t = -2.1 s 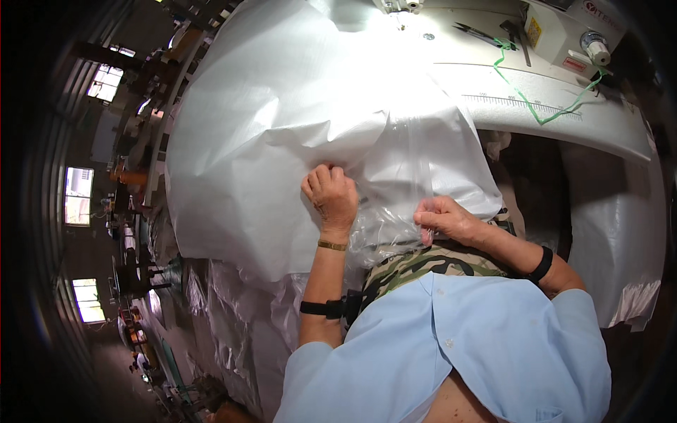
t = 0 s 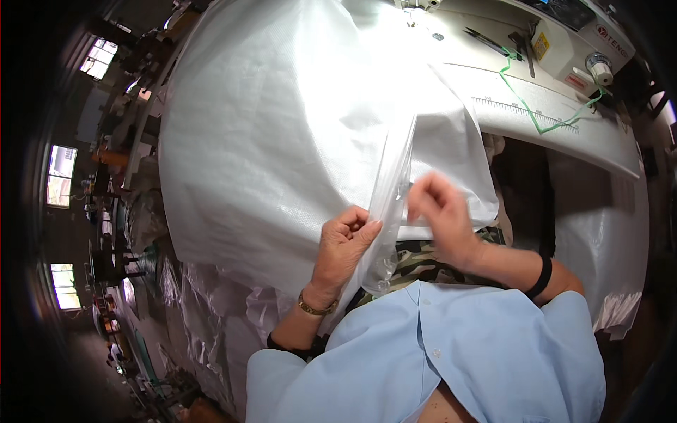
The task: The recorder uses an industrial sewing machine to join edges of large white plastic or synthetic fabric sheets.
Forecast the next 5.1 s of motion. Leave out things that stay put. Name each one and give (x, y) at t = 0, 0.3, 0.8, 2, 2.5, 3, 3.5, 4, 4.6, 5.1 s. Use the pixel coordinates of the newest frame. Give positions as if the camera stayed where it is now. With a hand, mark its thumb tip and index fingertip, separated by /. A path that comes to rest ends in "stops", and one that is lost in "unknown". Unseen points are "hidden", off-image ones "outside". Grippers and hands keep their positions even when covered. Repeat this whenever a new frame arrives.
large white woven plastic sheet: (296, 137) (296, 134) (289, 150) (288, 152) (295, 111) (272, 126) (266, 159) (263, 160) (264, 155) (284, 142)
clear plastic liner: (381, 259) (361, 263) (377, 267) (230, 320) (297, 293) (213, 316) (228, 317) (224, 318) (233, 308) (239, 308)
left hand: (381, 222)/(381, 229) (371, 224)/(366, 223) (379, 229)/(375, 230) (385, 232)/(389, 233) (315, 194)/(314, 197) (351, 235)/(353, 229) (352, 230)/(350, 215) (357, 215)/(349, 198) (342, 218)/(346, 197) (409, 225)/(413, 216)
right hand: (406, 215)/(408, 211) (352, 210)/(347, 210) (482, 177)/(494, 160) (388, 271)/(399, 265) (352, 177)/(356, 157) (349, 214)/(341, 201) (382, 128)/(389, 117) (393, 134)/(385, 129) (390, 115)/(391, 101) (399, 65)/(405, 48)

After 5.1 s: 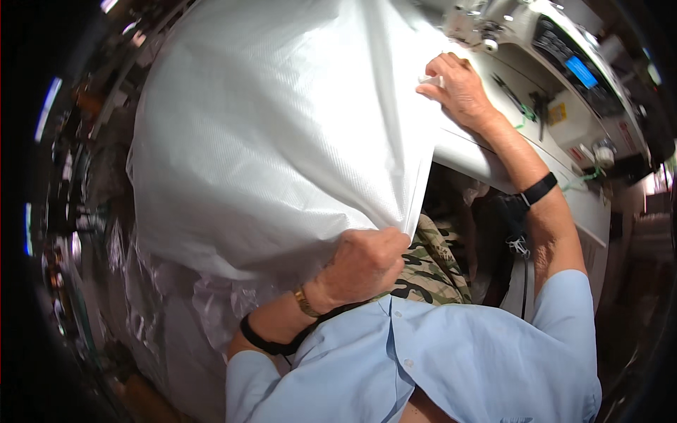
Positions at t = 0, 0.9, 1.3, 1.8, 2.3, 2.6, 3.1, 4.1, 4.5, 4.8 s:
large white woven plastic sheet: (280, 137) (300, 94) (303, 80) (307, 63) (298, 87) (298, 78) (300, 81) (332, 106) (329, 109) (339, 99)
clear plastic liner: (201, 312) (191, 300) (185, 282) (177, 253) (184, 282) (312, 265) (312, 265) (312, 265) (312, 265) (317, 267)
left hand: (394, 256)/(402, 248) (395, 234)/(389, 235) (404, 189)/(396, 190) (422, 104)/(413, 108) (372, 110)/(368, 78) (338, 84)/(339, 62) (343, 80)/(342, 61) (345, 82)/(339, 62) (349, 90)/(340, 68) (325, 143)/(324, 117)
right hand: (420, 89)/(432, 75) (427, 101)/(441, 93) (427, 101)/(443, 92) (435, 94)/(437, 82) (443, 87)/(438, 75) (446, 121)/(444, 116) (379, 178)/(375, 186) (461, 242)/(461, 251) (438, 217)/(436, 208) (381, 193)/(369, 187)

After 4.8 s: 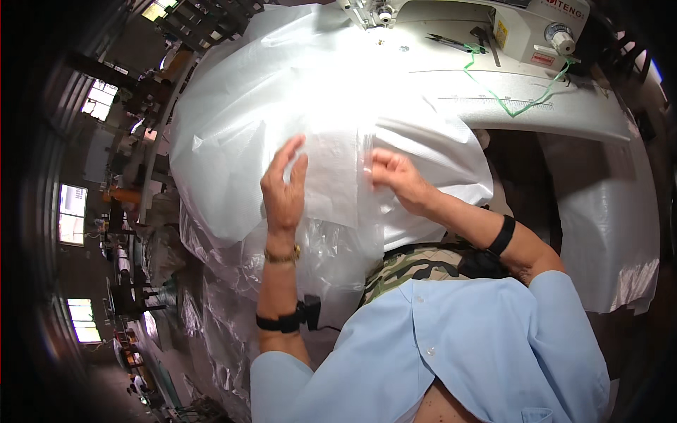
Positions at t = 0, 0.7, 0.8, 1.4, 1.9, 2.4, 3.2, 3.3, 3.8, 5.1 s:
large white woven plastic sheet: (301, 122) (290, 125) (289, 123) (302, 151) (285, 171) (294, 162) (293, 153) (289, 152) (289, 171) (290, 172)
clear plastic liner: (328, 254) (285, 259) (284, 259) (284, 266) (277, 266) (309, 265) (275, 270) (273, 269) (286, 277) (283, 278)
left hand: (304, 157)/(298, 139) (355, 254)/(351, 243) (349, 259)/(345, 250) (384, 244)/(395, 228) (344, 269)/(329, 252) (292, 265)/(289, 262) (336, 207)/(339, 190) (340, 202)/(340, 192) (379, 212)/(371, 219) (363, 209)/(370, 220)
right hand: (365, 178)/(357, 178) (385, 115)/(380, 105) (389, 136)/(394, 132) (403, 291)/(411, 281) (395, 300)/(418, 287) (398, 314)/(417, 294) (388, 272)/(384, 255) (389, 272)/(386, 254) (389, 286)/(402, 275) (442, 195)/(443, 170)

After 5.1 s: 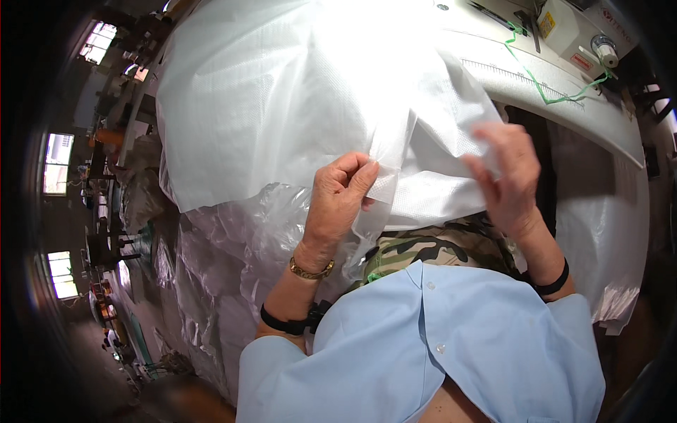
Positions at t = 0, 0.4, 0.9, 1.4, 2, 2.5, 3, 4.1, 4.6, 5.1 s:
large white woven plastic sheet: (296, 106) (291, 102) (283, 90) (297, 102) (282, 28) (276, 104) (271, 127) (265, 131) stops
clear plastic liner: (270, 233) (258, 244) (247, 251) (253, 244) (253, 276) (247, 249) (253, 249) (255, 246) (263, 244) (252, 243)
left hand: (376, 161)/(381, 175) (396, 150)/(391, 169) (413, 167)/(414, 174) (392, 169)/(386, 184) (323, 121)/(314, 126) (363, 190)/(362, 189) (367, 194)/(365, 197) (347, 221)/(340, 218) (396, 231)/(382, 216) (350, 253)/(338, 252)
right hand: (468, 162)/(477, 135) (488, 172)/(501, 181) (407, 234)/(428, 231) (384, 258)/(396, 249) (236, 171)/(218, 147) (394, 167)/(395, 153) (384, 178)/(376, 176) (369, 186)/(378, 174) (361, 182)/(374, 167) (374, 191)/(378, 175)

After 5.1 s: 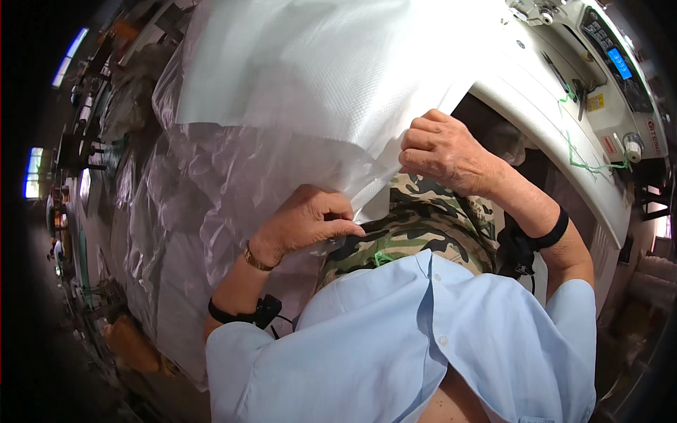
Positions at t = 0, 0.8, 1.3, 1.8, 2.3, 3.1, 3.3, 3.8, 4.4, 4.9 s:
large white woven plastic sheet: (317, 69) (333, 61) (331, 45) (323, 48) (331, 41) (366, 34) (369, 28) (385, 5) outside outside
clear plastic liner: (254, 185) (260, 190) (250, 190) (248, 187) (237, 193) (227, 182) (229, 168) (245, 104) (266, 100) (344, 90)
left hand: (360, 229)/(346, 224) (390, 172)/(406, 144) (404, 168)/(413, 142) (400, 166)/(409, 142) (398, 170)/(408, 153) (418, 197)/(423, 194) (421, 182)/(416, 183) (447, 120)/(446, 119) (485, 57)/(478, 54) (475, 78)/(471, 73)
right hand: (404, 175)/(413, 162) (411, 154)/(424, 143) (416, 139)/(432, 129) (428, 140)/(447, 120) (457, 103)/(474, 80) (475, 55)/(493, 45) (477, 52)/(496, 51) (475, 63)/(489, 47) (491, 54)/(487, 50) (497, 48)/(487, 49)

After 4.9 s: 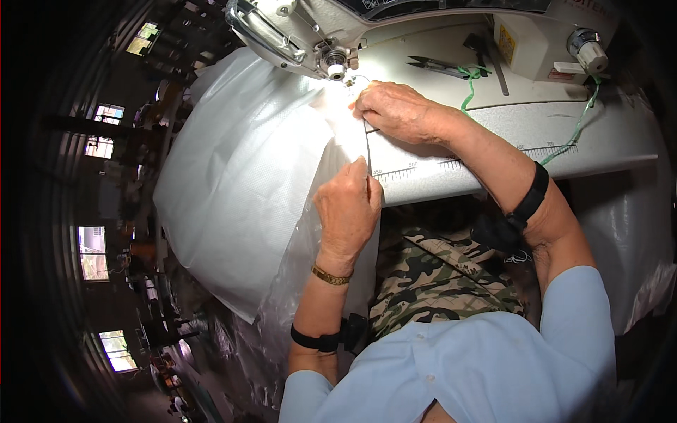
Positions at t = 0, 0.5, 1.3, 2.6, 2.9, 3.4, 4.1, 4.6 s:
large white woven plastic sheet: (249, 174) (249, 179) (252, 173) (239, 175) (237, 178) (237, 177) (246, 191) (246, 190)
clear plastic liner: (280, 301) (283, 298) (344, 297) (345, 255) (349, 255) (279, 290) (317, 289) (322, 267)
left hand: (368, 178)/(361, 179) (368, 180)/(364, 168) (365, 156)/(366, 146) (351, 114)/(344, 115) (352, 113)/(343, 115) (351, 115)/(341, 103) (370, 96)/(360, 87) (438, 211)/(430, 188)
right hand: (367, 115)/(366, 118) (371, 124)/(372, 127) (374, 130)/(365, 125) (372, 127)/(368, 123) (369, 124)/(369, 120) (367, 126)/(367, 114) (380, 97)/(368, 90) (397, 109)/(387, 96)

